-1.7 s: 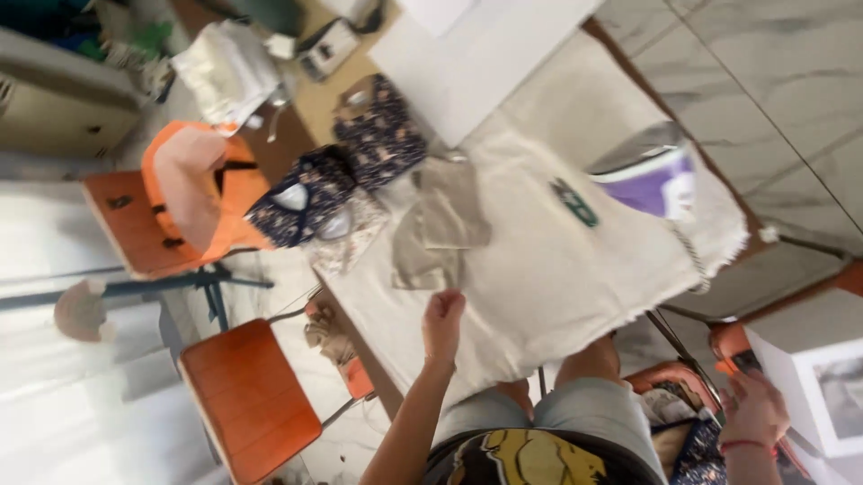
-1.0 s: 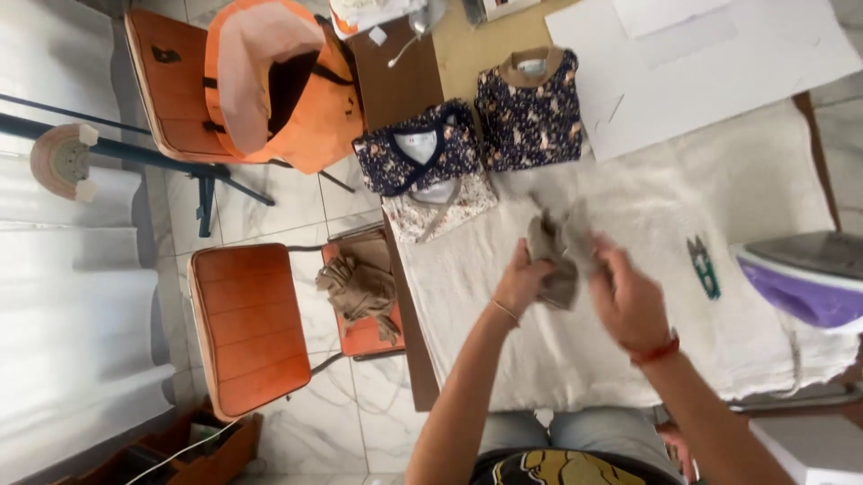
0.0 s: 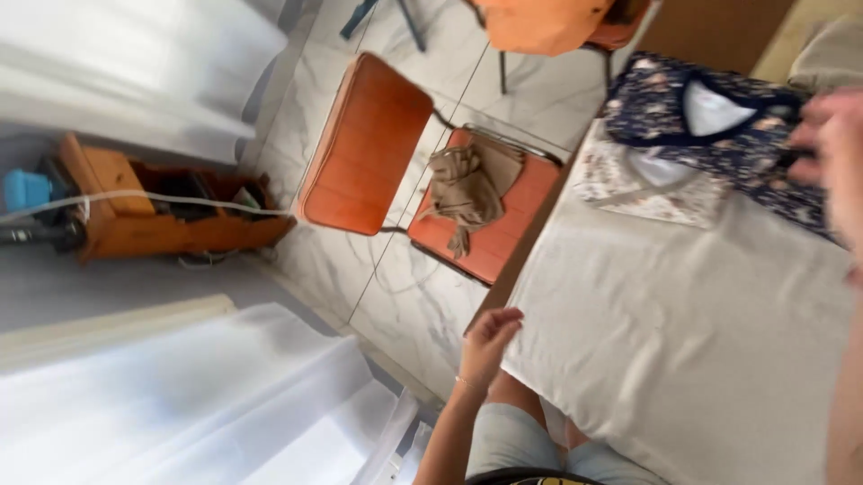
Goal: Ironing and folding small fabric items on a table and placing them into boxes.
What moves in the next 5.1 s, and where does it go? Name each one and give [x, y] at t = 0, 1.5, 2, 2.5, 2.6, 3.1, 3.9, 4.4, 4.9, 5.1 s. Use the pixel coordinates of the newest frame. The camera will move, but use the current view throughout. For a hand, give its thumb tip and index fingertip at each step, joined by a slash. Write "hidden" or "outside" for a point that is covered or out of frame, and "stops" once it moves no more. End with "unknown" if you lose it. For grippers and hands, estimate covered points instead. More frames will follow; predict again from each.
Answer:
brown baby hat with tail: hidden [505, 172] [546, 209] [677, 353] [678, 359] [639, 358] [660, 363] [651, 359] [665, 390] [666, 391]
crumpled pile of brown fabric: [465, 189] [450, 201] stops
left hand: [513, 322]/[517, 311] [447, 210]/[436, 220] [452, 226]/[459, 210] [604, 324]/[599, 307] [595, 339]/[589, 313] [557, 300]/[556, 293] [645, 366]/[645, 368] [662, 400]/[670, 391] [669, 420]/[674, 388] [674, 411]/[675, 399]
right hand: [767, 145]/[758, 140] [499, 159]/[507, 156] [540, 244]/[558, 198] [677, 418]/[695, 408] [689, 435]/[723, 434] [668, 421]/[694, 410] [704, 322]/[692, 322] [684, 419]/[677, 409] [689, 403]/[722, 388] [700, 404]/[694, 395]

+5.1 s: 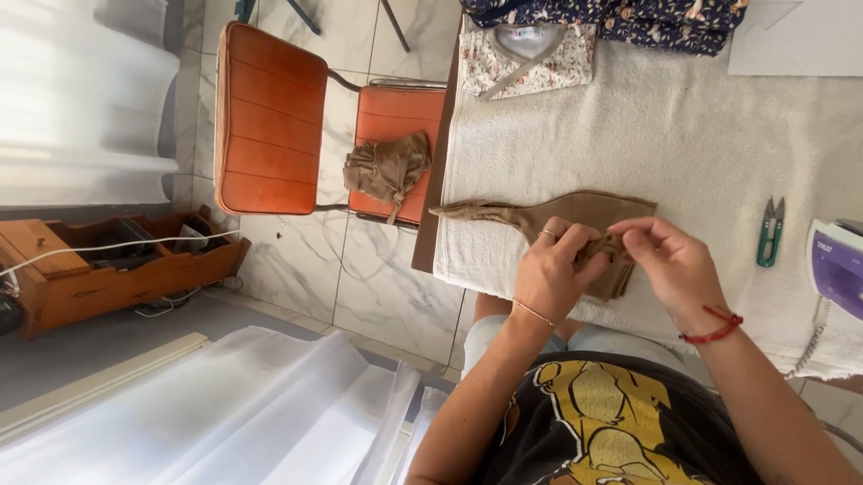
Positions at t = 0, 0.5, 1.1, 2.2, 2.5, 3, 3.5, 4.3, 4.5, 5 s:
brown baby hat with tail: [600, 252] [592, 246] [616, 253] [637, 251] [638, 237] [695, 61] [690, 12] stops
brown baby hat with tail: hidden [631, 213] [631, 213] [631, 213] [631, 213] [631, 213] [596, 224] [551, 250] [563, 232] [547, 234]
left hand: [599, 254]/[596, 242] [602, 255]/[597, 243] [623, 270]/[618, 260] [640, 249]/[615, 250] [642, 234]/[635, 219] [627, 52]/[632, 7] [494, 243]/[488, 243] [551, 218]/[527, 209] [560, 225]/[574, 226] [532, 221]/[542, 227]
right hand: [620, 239]/[614, 235] [668, 258]/[671, 254] [638, 265]/[645, 256] [726, 210]/[729, 195] [655, 250]/[646, 229] [758, 2]/[769, 1] [503, 230]/[503, 214] [542, 209]/[536, 203] [576, 179]/[565, 155] [584, 250]/[587, 243]

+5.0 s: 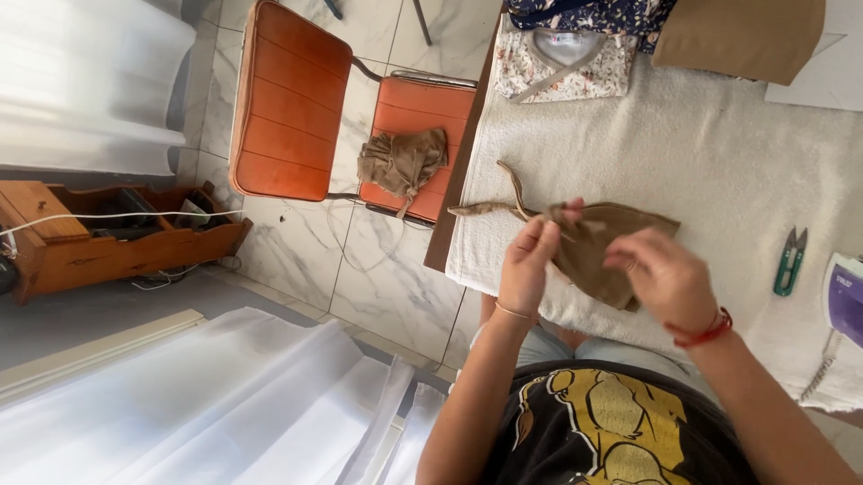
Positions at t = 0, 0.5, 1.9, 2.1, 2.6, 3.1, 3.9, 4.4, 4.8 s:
brown baby hat with tail: [593, 245] [602, 269] [616, 253] [614, 254] [617, 260] [633, 260] [652, 267] [704, 123] [741, 23]
left hand: [560, 230]/[570, 236] [598, 274]/[582, 253] [617, 268]/[596, 248] [608, 251]/[596, 246] [609, 257]/[588, 242] [608, 258]/[595, 236] [612, 264]/[619, 231] [592, 160]/[575, 129] [533, 256]/[529, 253]
right hand: [610, 263]/[614, 256] [602, 252]/[617, 231] [616, 245]/[624, 236] [609, 248]/[625, 244] [617, 257]/[632, 244] [629, 261]/[642, 265] [721, 215]/[709, 217] unknown

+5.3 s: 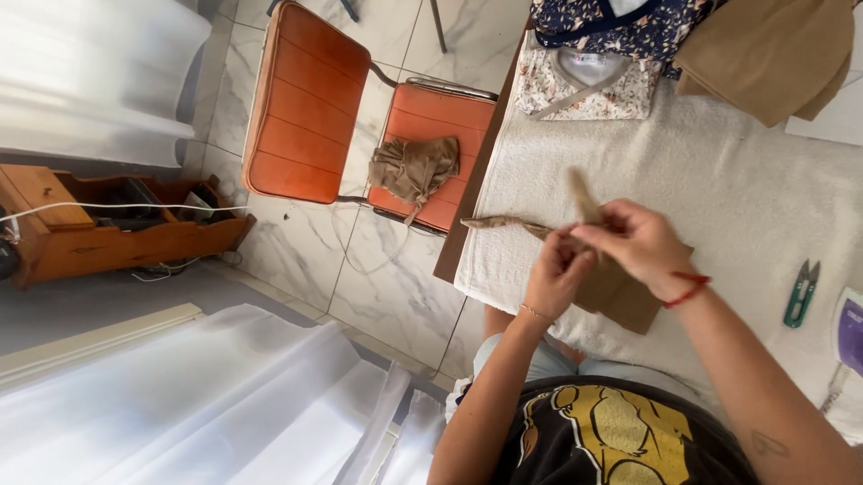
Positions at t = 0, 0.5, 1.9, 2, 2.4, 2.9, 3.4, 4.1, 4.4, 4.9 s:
brown baby hat with tail: [610, 276] [627, 277] [625, 279] [627, 282] [622, 273] [639, 284] [714, 183] [737, 55] stops
brown baby hat with tail: hidden hidden [691, 284] [691, 284] [691, 284] [691, 284] [691, 284] [613, 281] [555, 274] [543, 263]
left hand: [590, 257]/[579, 234] [587, 247]/[601, 268] [624, 276]/[625, 268] [624, 275]/[621, 263] [633, 262]/[618, 255] [641, 296]/[631, 278] [605, 200]/[609, 185] [554, 270]/[526, 247] [567, 259]/[576, 264] [568, 271]/[579, 274]
right hand: [580, 238]/[583, 227] [672, 256]/[668, 247] [637, 276]/[647, 265] [640, 271]/[647, 268] [666, 270]/[673, 254] [724, 246]/[723, 250] outside [516, 248]/[517, 237] [586, 182]/[573, 177] [592, 295]/[586, 285]

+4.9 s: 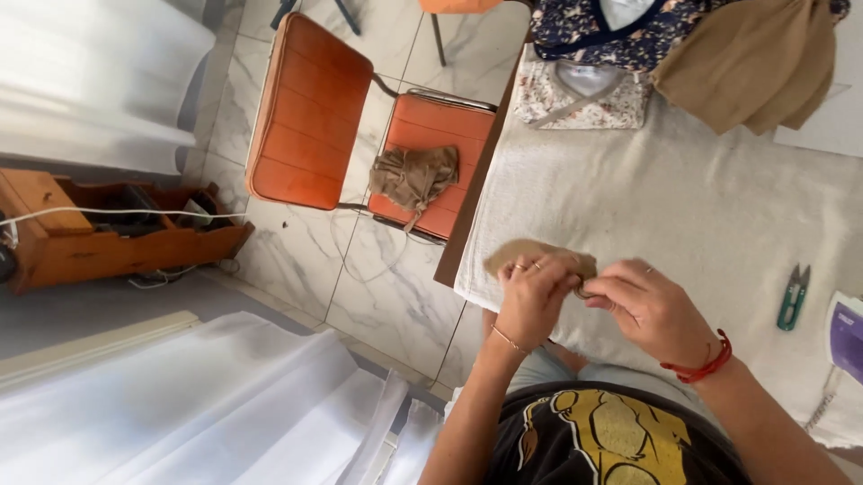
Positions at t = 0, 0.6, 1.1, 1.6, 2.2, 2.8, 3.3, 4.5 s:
brown baby hat with tail: [546, 263] [589, 278] [594, 284] [598, 283] [604, 284] [600, 278] [766, 148] hidden
left hand: [568, 275]/[579, 278] [616, 312]/[583, 311] [606, 312]/[588, 309] [613, 310]/[592, 299] [613, 293]/[592, 276] [628, 299]/[609, 288] [600, 186]/[597, 171] [431, 208]/[424, 210]
right hand: [592, 299]/[586, 289] [607, 288]/[619, 268] [620, 301]/[597, 275] [624, 288]/[612, 277] [633, 294]/[637, 282] [684, 267]/[683, 267] [845, 146]/[836, 151] [435, 257]/[457, 199]

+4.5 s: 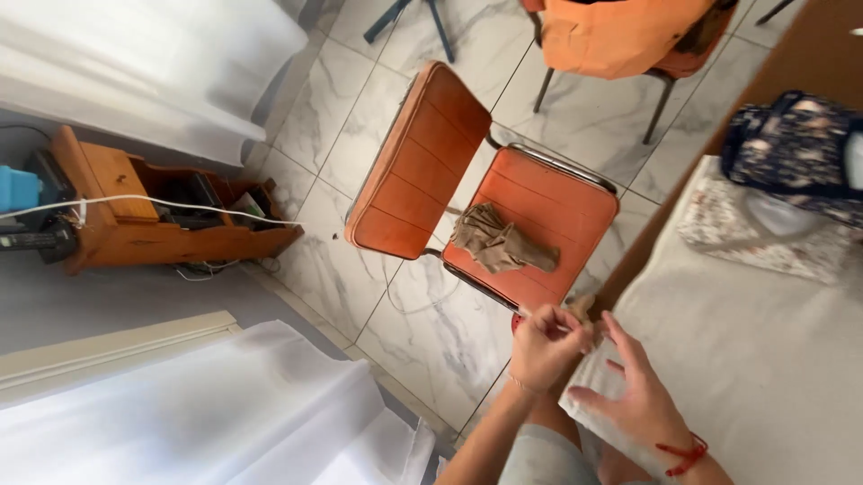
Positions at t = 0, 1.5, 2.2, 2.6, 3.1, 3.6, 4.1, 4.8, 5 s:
brown baby hat with tail: [580, 321] [785, 445] [756, 417] [795, 445] outside [808, 447] outside [808, 470] [789, 456]
left hand: [583, 333]/[575, 335] [731, 382]/[738, 378] [768, 374]/[759, 357] [795, 422]/[778, 392] outside [725, 441]/[751, 433] [798, 444]/[783, 417] outside/[841, 395] outside/[846, 361]
right hand: [579, 391]/[609, 323] outside [796, 435]/[803, 438] [826, 467]/[844, 470] outside outside outside outside outside

